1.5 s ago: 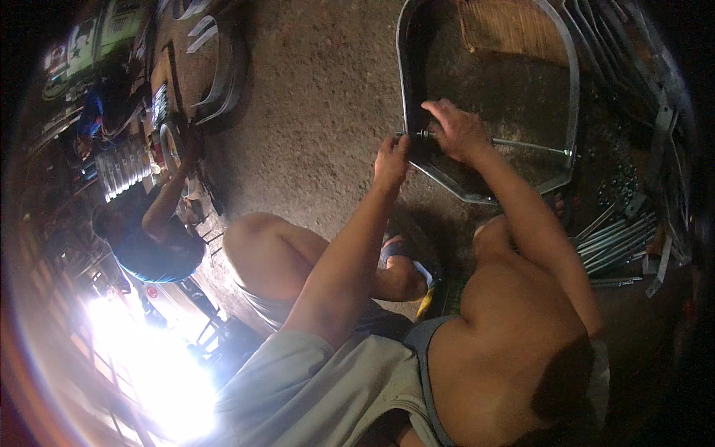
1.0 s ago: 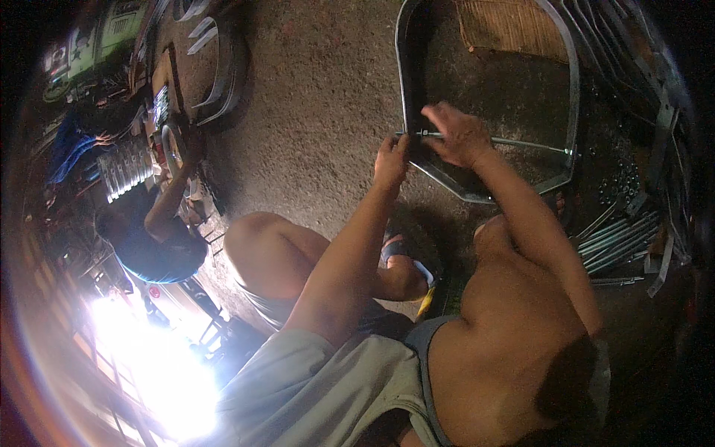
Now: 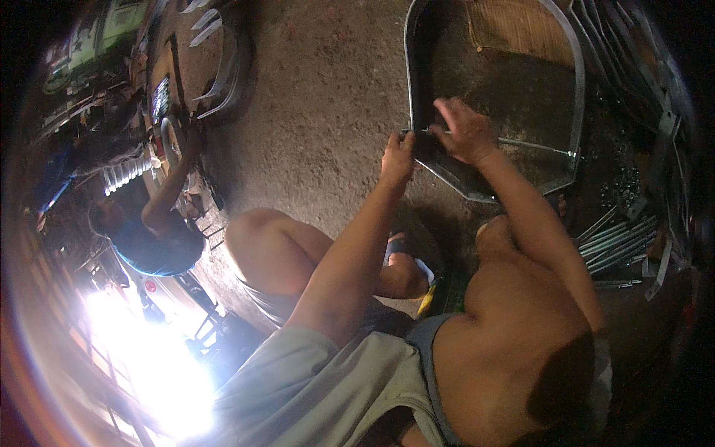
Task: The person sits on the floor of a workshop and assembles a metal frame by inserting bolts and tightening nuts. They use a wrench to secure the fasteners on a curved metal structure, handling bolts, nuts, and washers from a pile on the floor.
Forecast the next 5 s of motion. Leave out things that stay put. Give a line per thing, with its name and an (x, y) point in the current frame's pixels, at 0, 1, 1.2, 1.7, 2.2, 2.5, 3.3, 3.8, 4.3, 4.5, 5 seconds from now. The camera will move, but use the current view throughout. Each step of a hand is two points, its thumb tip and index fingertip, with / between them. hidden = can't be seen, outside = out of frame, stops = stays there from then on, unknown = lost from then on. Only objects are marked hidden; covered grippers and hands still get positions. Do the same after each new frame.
right hand: (438, 130)/(438, 103) (436, 118)/(447, 88) (432, 137)/(433, 104) (434, 116)/(444, 92) (433, 138)/(428, 101) (431, 128)/(432, 98) (428, 142)/(429, 107) (427, 138)/(429, 103) (428, 134)/(427, 101) (430, 141)/(423, 106) (428, 135)/(428, 103)

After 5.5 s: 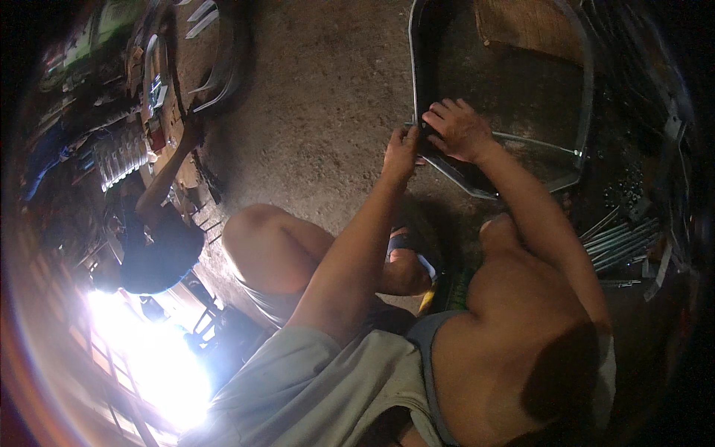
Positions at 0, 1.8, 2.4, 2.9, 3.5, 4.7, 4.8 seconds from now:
curved metal frame with cross bolt: (502, 89) (502, 71) stops
double open-ended steel wrench: (600, 223) (600, 223) (600, 223) (600, 223) (600, 223) (614, 204) (615, 198)
left hand: (418, 128)/(415, 131) (290, 68)/(288, 29) (347, 141)/(347, 127) (433, 160)/(430, 147) (321, 100)/(322, 90) (376, 142)/(386, 110) (386, 142)/(397, 111)

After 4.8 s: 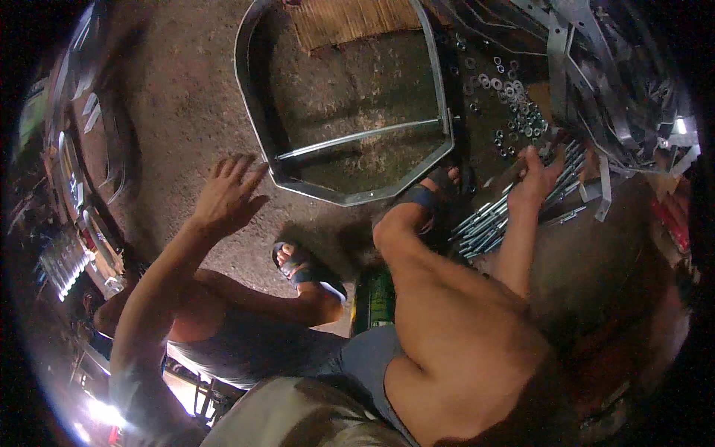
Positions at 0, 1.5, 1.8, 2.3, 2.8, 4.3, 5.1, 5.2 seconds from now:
double open-ended steel wrench: (518, 167) (499, 109) (479, 83) (473, 123) (469, 105) (460, 58) (476, 85) (468, 76)
left hand: (262, 195)/(263, 162) (373, 141)/(380, 115) (371, 147)/(370, 131) (362, 153)/(364, 128) (364, 149)/(364, 131) (374, 143)/(367, 129) stops
right hand: (534, 145)/(554, 142) (493, 86)/(482, 105) (460, 64)/(460, 85) (453, 109)/(457, 122) (478, 84)/(469, 109) (438, 55)/(450, 80) (454, 67)/(457, 91) (444, 64)/(451, 86)

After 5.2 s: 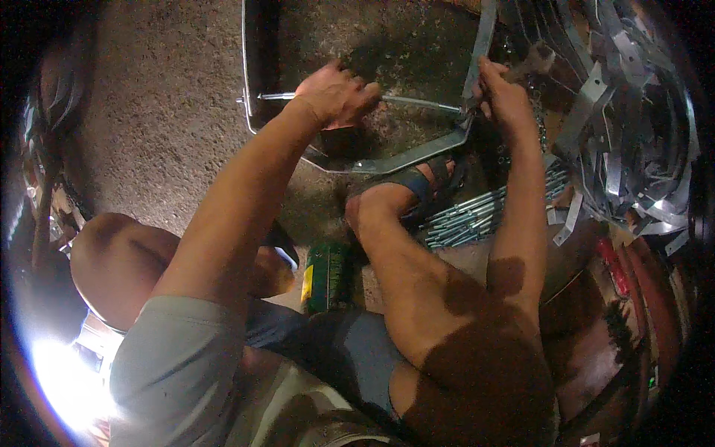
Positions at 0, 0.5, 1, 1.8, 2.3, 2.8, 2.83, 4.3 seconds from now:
curved metal frame with cross bolt: (364, 51) (362, 52) (358, 51) (360, 51) (364, 41) (369, 30) (364, 33) (349, 45)
double open-ended steel wrench: (507, 80) (498, 152) (503, 140) (492, 137) (490, 119) (589, 96) (608, 93) (322, 124)
left hand: (372, 109)/(367, 90) (370, 108)/(364, 92) (357, 112)/(364, 88) (362, 110)/(365, 89) (368, 111)/(375, 90) (370, 118)/(366, 88) (365, 124)/(358, 94) (300, 132)/(273, 128)
right hand: (483, 57)/(478, 79) (504, 138)/(486, 145) (482, 115)/(474, 129) (486, 120)/(478, 135) (505, 101)/(481, 111) (631, 95)/(601, 102) (655, 95)/(622, 98) (290, 94)/(297, 101)

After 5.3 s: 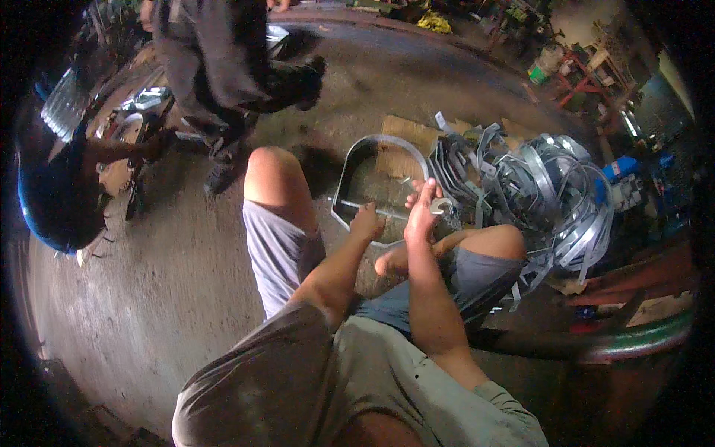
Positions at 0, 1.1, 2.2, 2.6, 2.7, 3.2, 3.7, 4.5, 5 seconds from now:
double open-ended steel wrench: (426, 196) (359, 205) (358, 183) (354, 202) (353, 203) (360, 181) (360, 194) (366, 173) (360, 199)
left hand: (385, 218)/(372, 208) (343, 223)/(337, 217) stops
right hand: (433, 181)/(421, 185) (353, 195)/(353, 208) (357, 167)/(356, 178) (350, 192)/(350, 203) (347, 195)/(347, 205) (363, 164)/(361, 177) (353, 182)/(353, 192) (368, 157)/(366, 166) (353, 191)/(354, 200)

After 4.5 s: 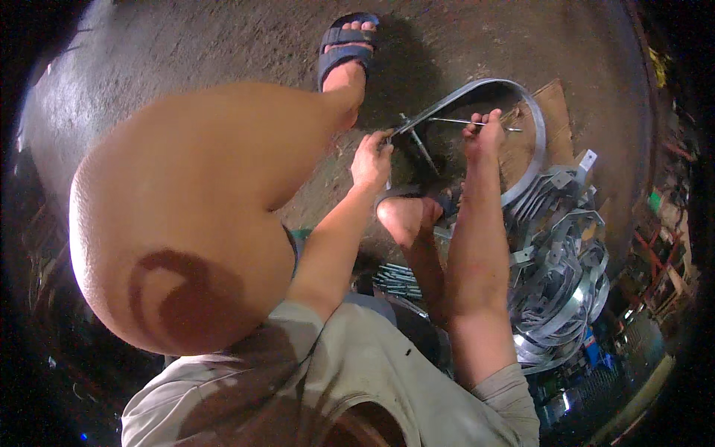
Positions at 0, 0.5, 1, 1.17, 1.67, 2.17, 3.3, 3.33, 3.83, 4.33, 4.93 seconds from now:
double open-ended steel wrench: (475, 124) (435, 164) (458, 117) (454, 136) (438, 163) (403, 179) (403, 177) (402, 179) (453, 132) (410, 177) (453, 132)
small steel hex nut: (411, 127) (409, 129) (409, 133) (409, 134) (409, 137) hidden (410, 143) (410, 144) (413, 139) stops
right hand: (496, 111)/(484, 119) (437, 147)/(428, 153) (475, 99)/(463, 111) (463, 111)/(453, 122) (455, 149)/(441, 156) (392, 167)/(397, 166) (404, 166)/(404, 167) (400, 168)/(402, 166) (482, 111)/(468, 125) (412, 162)/(408, 164) (476, 110)/(464, 122)

